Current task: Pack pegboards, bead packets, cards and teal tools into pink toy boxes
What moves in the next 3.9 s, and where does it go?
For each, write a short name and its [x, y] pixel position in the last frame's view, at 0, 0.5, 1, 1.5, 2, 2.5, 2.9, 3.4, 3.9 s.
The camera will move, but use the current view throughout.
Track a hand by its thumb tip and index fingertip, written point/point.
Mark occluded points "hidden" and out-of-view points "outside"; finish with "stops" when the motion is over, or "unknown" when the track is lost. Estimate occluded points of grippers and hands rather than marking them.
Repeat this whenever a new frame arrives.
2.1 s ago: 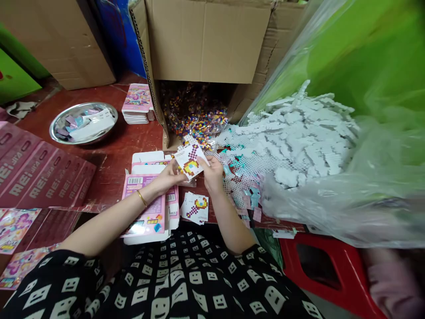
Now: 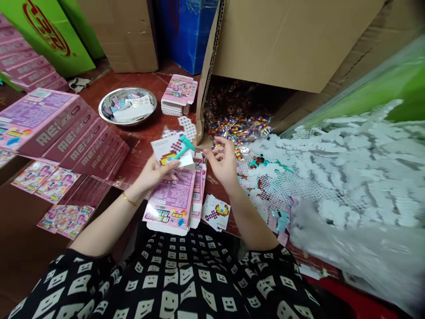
pink toy box: [171, 197] [182, 153] [186, 160] [192, 170] [192, 169] [193, 168] [192, 164] [188, 166] [187, 164]
pattern card, pegboard and bead packet bundle: [173, 147] [88, 116] [151, 125] [200, 132] [203, 138] [205, 142] [205, 137] [188, 151] [186, 158]
teal plastic tool: [184, 148] [99, 124] [161, 132] [214, 139] [203, 192] stops
left hand: [181, 162]/[179, 155] [124, 154]/[114, 133] unknown
right hand: [199, 154]/[203, 142] [198, 174]/[196, 172] [204, 185]/[196, 180] [196, 147]/[203, 120] [203, 138]/[213, 123] [206, 150]/[211, 139] [207, 143]/[217, 129] [194, 158]/[196, 154] [198, 159]/[203, 162]

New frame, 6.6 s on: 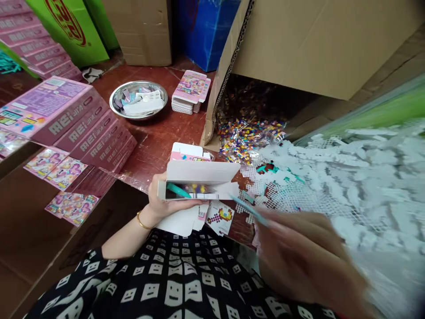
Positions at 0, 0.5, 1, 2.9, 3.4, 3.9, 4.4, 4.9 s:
pink toy box: [196, 186] [198, 174] [195, 177] [36, 95] [32, 94] stops
pink toy box: [183, 215] [183, 215] [183, 215] [183, 215] [183, 215] [174, 193] hidden [168, 189]
pattern card, pegboard and bead packet bundle: [203, 191] [195, 178] hidden hidden hidden hidden hidden hidden
teal plastic tool: [178, 190] [176, 176] hidden hidden hidden hidden hidden hidden
left hand: [198, 201]/[178, 175] [189, 189]/[178, 172] [183, 183]/[180, 172] outside unknown
right hand: [253, 214]/[254, 211] [209, 186]/[211, 175] [204, 185]/[199, 172] [199, 184]/[197, 182] [191, 175]/[189, 173] [185, 175]/[189, 157] [184, 161]/[194, 139] [193, 186]/[198, 176]

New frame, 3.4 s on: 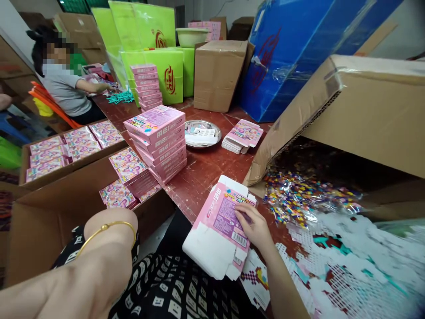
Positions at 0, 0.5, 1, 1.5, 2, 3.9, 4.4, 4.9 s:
pink toy box: [222, 225] [228, 220] [246, 214] [254, 213] [245, 209] hidden [216, 209] [218, 226]
right hand: [238, 211]/[235, 208] [226, 208]/[232, 192] [257, 196]/[276, 183] [249, 223]/[255, 215] [244, 223]/[247, 209] [246, 227]/[260, 221] unknown

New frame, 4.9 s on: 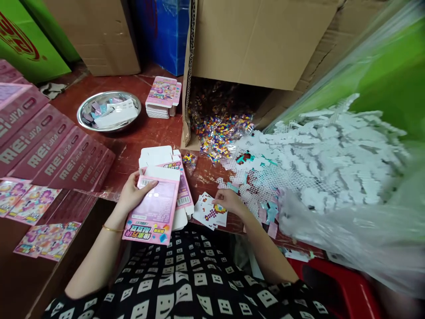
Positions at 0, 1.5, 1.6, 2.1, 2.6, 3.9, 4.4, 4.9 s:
pink toy box: [153, 208] [161, 216] stops
pattern card, pegboard and bead packet bundle: [215, 211] [275, 147] [280, 154] [218, 163] [173, 174] [137, 170] [142, 171] [161, 169]
teal plastic tool: hidden hidden hidden hidden hidden hidden [260, 153] [231, 158]
left hand: [158, 180]/[148, 170] [228, 149]/[229, 145] [228, 151]/[226, 144] [222, 164]/[217, 162] [176, 178]/[179, 174] [147, 182]/[144, 171] [150, 182]/[149, 172] [169, 182]/[164, 173]
right hand: [212, 201]/[215, 201] [276, 143]/[280, 142] [282, 151]/[284, 151] [220, 153]/[222, 150] [248, 179]/[245, 179] [231, 150]/[229, 148] [263, 155]/[261, 151] unknown

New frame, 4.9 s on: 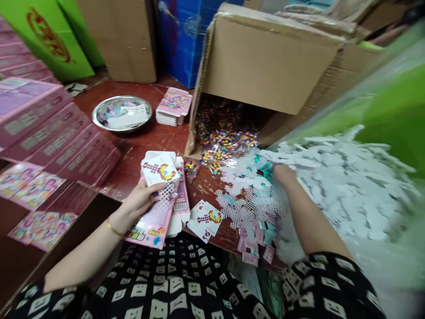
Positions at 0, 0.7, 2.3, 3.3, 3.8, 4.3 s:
pink toy box: [154, 217] [154, 217] [143, 193] [135, 186] [116, 198] [115, 201]
pattern card, pegboard and bead packet bundle: [161, 174] [155, 182] hidden [153, 184] hidden hidden
teal plastic tool: [231, 171] [159, 174] hidden [162, 184] hidden hidden
left hand: [167, 187]/[164, 177] [162, 184]/[160, 173] [151, 222]/[137, 195] [149, 202]/[131, 177] [146, 209]/[137, 194] [153, 211]/[126, 193]

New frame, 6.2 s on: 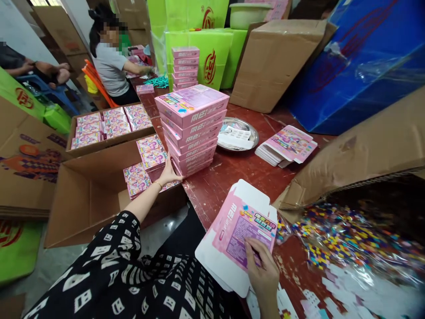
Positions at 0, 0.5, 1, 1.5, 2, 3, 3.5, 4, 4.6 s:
pink toy box: [194, 117] [185, 108] [173, 95] [173, 95] [173, 95] [173, 95] hidden hidden hidden
pink toy box: [191, 102] [183, 94] [173, 83] [173, 83] [173, 83] [173, 83] [173, 83] hidden hidden
pink toy box: [240, 236] [240, 236] [240, 236] [264, 236] [285, 228] [261, 230] [268, 229] [239, 237] [236, 234]
stack of pink toy boxes: [193, 137] [182, 123] [171, 108] stops
right hand: [248, 246]/[246, 242] [247, 244]/[245, 241] [258, 232]/[258, 227] [279, 227]/[287, 234] [305, 254]/[347, 240] [279, 260]/[270, 237] [330, 297]/[301, 260] [348, 297]/[319, 274] [328, 314]/[322, 309]

